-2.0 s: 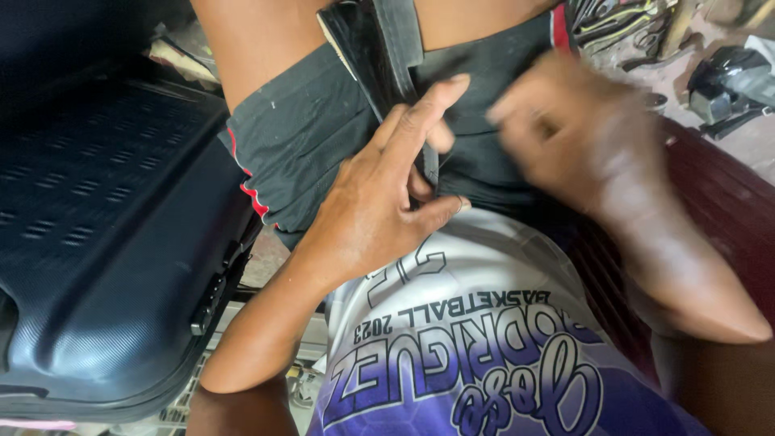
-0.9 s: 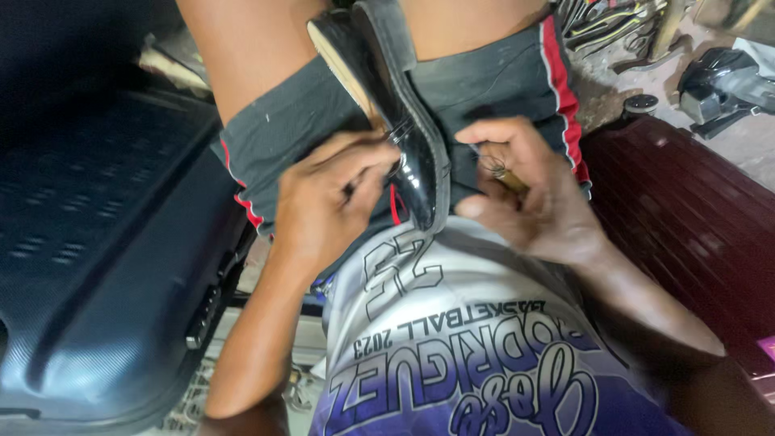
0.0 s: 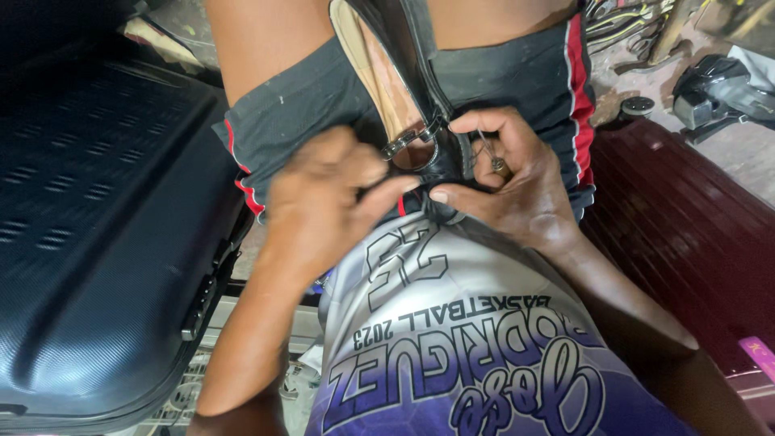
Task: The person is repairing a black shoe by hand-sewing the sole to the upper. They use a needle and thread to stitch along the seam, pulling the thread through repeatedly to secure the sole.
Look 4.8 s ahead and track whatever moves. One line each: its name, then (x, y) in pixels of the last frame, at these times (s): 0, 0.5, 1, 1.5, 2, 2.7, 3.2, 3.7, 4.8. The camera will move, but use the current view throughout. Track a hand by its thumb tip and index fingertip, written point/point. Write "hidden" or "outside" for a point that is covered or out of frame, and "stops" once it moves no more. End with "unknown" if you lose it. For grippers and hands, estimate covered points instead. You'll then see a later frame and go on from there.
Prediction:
black patent shoe: (412, 103) (417, 101) (414, 100) (411, 106) (403, 98) (402, 102) (413, 113) (399, 104) (395, 105)
wooden-handled sewing awl: (496, 161) (498, 161) (508, 171) (524, 165) (577, 167) (562, 137) (535, 131) (602, 96) (474, 176)
thin dark thread: (487, 145) (356, 126) (490, 145) (497, 140) (302, 99) stops
left hand: (395, 191)/(356, 187) (222, 130)/(192, 125) (424, 152)/(377, 158) (424, 153)/(361, 162) (407, 145)/(358, 165) (412, 163)/(411, 141) (427, 172)/(406, 171) (433, 182)/(405, 187) (431, 181)/(417, 179)
right hand: (440, 194)/(461, 129) (446, 187)/(469, 121) (464, 209)/(507, 94) (518, 152)/(487, 108) (539, 181)/(533, 184) (551, 134)/(547, 163) (503, 144)/(531, 174) (602, 119)/(572, 122) (511, 189)/(483, 166)

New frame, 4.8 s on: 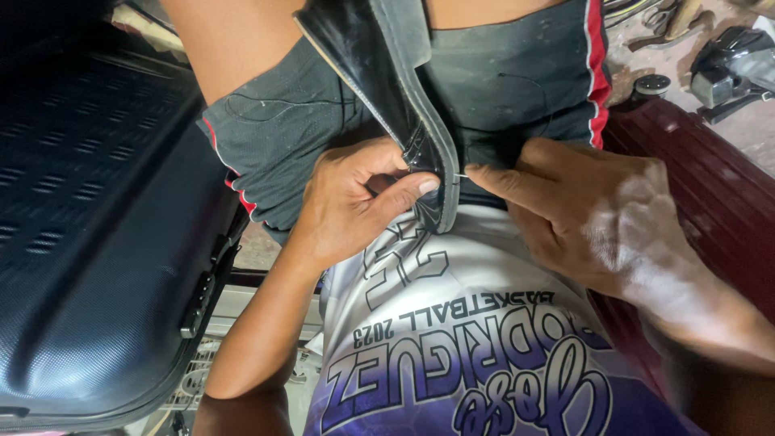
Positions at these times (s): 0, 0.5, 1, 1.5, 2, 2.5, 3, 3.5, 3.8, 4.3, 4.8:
black patent shoe: (390, 103) (403, 98) (404, 99) (426, 111) (418, 106) (399, 107) (406, 109) (409, 111) (415, 114) (394, 86) (394, 94)
wooden-handled sewing awl: (475, 177) (468, 161) (459, 156) (493, 154) (488, 149) (471, 179) (477, 168) (484, 172) (490, 179) (500, 190) (503, 177)
thin dark thread: (279, 107) (279, 107) (279, 107) (326, 166) (367, 168) hidden hidden hidden hidden hidden hidden
left hand: (430, 183)/(415, 181) (434, 184)/(414, 151) (433, 178)/(407, 144) (244, 173)/(218, 149) (328, 164)/(337, 169) (408, 178)/(409, 187) (419, 174)/(415, 180) (433, 164)/(432, 163) (413, 164)/(408, 148) (492, 180)/(492, 162) (438, 178)/(446, 149)
right hand: (514, 191)/(484, 167) (508, 158)/(484, 155) (471, 148)/(482, 166) (506, 158)/(492, 148) (502, 154)/(486, 148) (494, 185)/(476, 179) (493, 170)/(496, 173) (492, 179)/(553, 184) (556, 161)/(617, 183) (508, 195)/(585, 197) (460, 193)/(468, 133)

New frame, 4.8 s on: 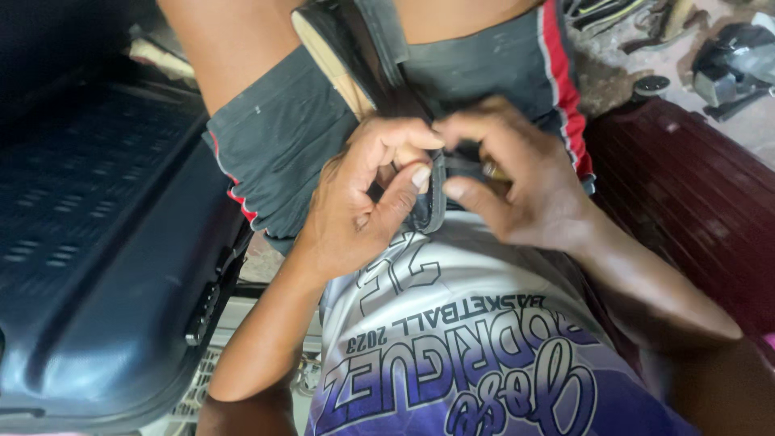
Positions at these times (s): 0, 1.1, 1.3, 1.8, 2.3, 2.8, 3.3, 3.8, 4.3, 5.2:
black patent shoe: (375, 91) (367, 81) (372, 83) (369, 79) (380, 103) (391, 111) (398, 112) (392, 111) (386, 109) (399, 105)
wooden-handled sewing awl: (487, 167) (467, 161) (578, 105) (496, 183) (481, 156) (485, 147) (494, 144) (492, 145) (484, 153) (486, 153)
thin dark thread: hidden hidden hidden hidden (475, 150) (471, 143) (317, 155) (482, 145) (331, 159) (327, 158)
left hand: (421, 170)/(427, 141) (454, 210)/(470, 79) (456, 211)/(452, 65) (454, 194)/(455, 57) (388, 159)/(388, 143) (319, 145)/(319, 153) (248, 146)/(248, 149) (366, 167)/(364, 143) (293, 139)/(271, 182) (285, 161)/(242, 207)
right hand: (446, 184)/(452, 127) (455, 174)/(464, 174) (546, 89)/(550, 97) (506, 164)/(487, 142) (436, 202)/(449, 127) (433, 192)/(450, 117) (440, 189)/(459, 114) (438, 184)/(457, 113) (432, 191)/(437, 120) (429, 187)/(440, 120)

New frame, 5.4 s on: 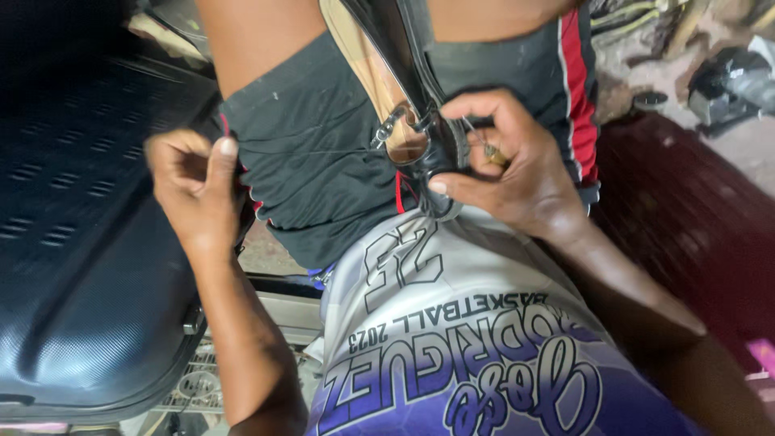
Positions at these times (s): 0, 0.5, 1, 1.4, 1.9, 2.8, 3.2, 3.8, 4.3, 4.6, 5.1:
black patent shoe: (406, 103) (399, 94) (390, 94) (393, 99) (394, 92) (391, 135) (372, 193) (345, 233) (322, 240) (322, 239) (322, 219)
wooden-handled sewing awl: (492, 151) (513, 162) (490, 155) (572, 117) (485, 110) (485, 168) (520, 279) (588, 297) (732, 279) (759, 283) (652, 253)
thin dark thread: (321, 151) (463, 92) hidden hidden hidden hidden hidden hidden hidden hidden hidden
left hand: (222, 134)/(199, 160) (414, 148)/(378, 151) (393, 145)/(346, 165) (397, 156)/(392, 147) (418, 159)/(406, 145) (410, 178)/(391, 149) (419, 265)/(389, 272) (404, 289)/(373, 301) (398, 277)/(358, 304) (394, 277)/(364, 295) (390, 267)/(376, 275)
right hand: (432, 185)/(442, 115) (493, 216)/(511, 108) (471, 167)/(477, 163) (539, 125)/(537, 144) (461, 128)/(476, 150) (449, 185)/(469, 205) (494, 300)/(503, 299) (607, 294)/(588, 294) outside/(727, 278) outside (617, 254)/(613, 245)

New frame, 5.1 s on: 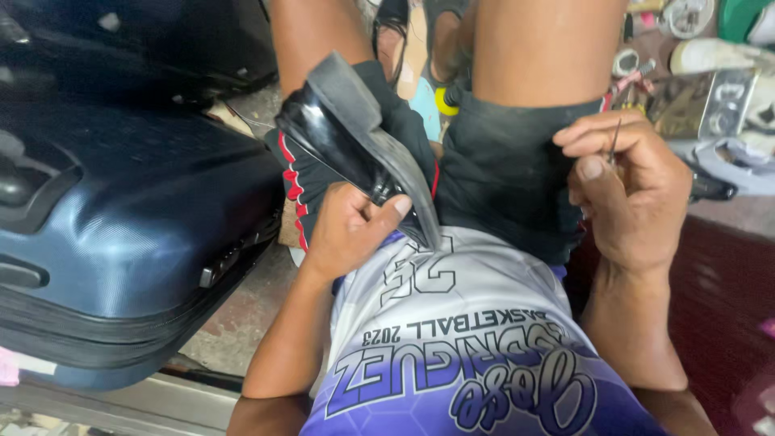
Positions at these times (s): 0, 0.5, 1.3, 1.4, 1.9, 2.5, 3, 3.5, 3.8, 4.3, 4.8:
black patent shoe: (357, 145) (352, 120) (328, 130) (335, 128) (326, 141) (332, 134) (342, 134) (362, 114) (381, 109) (393, 116) (412, 123)
wooden-handled sewing awl: (612, 151) (676, 120) (573, 56) (586, 29) (564, 13) outside outside (686, 37) (531, 175) (499, 183) (637, 132)
left hand: (403, 204)/(388, 217) (384, 176)/(366, 198) (342, 167)/(330, 185) (348, 168)/(339, 184) (367, 185)/(368, 164) (373, 179)/(374, 157) (394, 177)/(385, 181) (397, 171)/(368, 189) (414, 172)/(387, 185) (426, 177)/(401, 188) (439, 178)/(414, 190)
right hand: (587, 157)/(583, 156) (694, 115)/(669, 128) (564, 43)/(562, 39) (576, 14)/(578, 6) (553, 9)/outside outside outside (682, 31)/(658, 35) (484, 172)/(484, 138) (478, 199)/(481, 198) (604, 149)/(607, 141)

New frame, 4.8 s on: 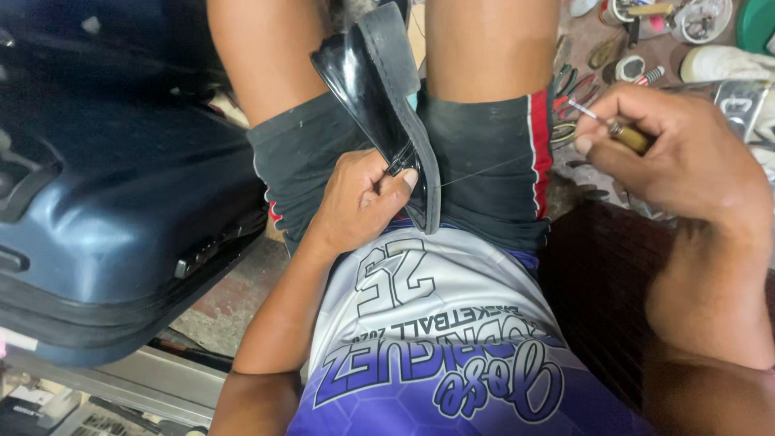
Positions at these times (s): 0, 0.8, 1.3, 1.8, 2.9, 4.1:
black patent shoe: (381, 115) (390, 99) (395, 94) (395, 96) (418, 110) (395, 90)
wooden-handled sewing awl: (620, 131) (462, 166) (459, 155) (450, 159) (475, 156) (465, 158)
left hand: (410, 176)/(385, 187) (427, 175)/(395, 174) (424, 176)/(415, 144) (427, 173)/(414, 152) (260, 153)/(241, 125) (402, 149)/(411, 117)
right hand: (586, 147)/(589, 139) (495, 177)/(465, 153) (497, 175)/(468, 146) (475, 168)/(458, 150) (490, 153)/(481, 147) (475, 161)/(472, 150)

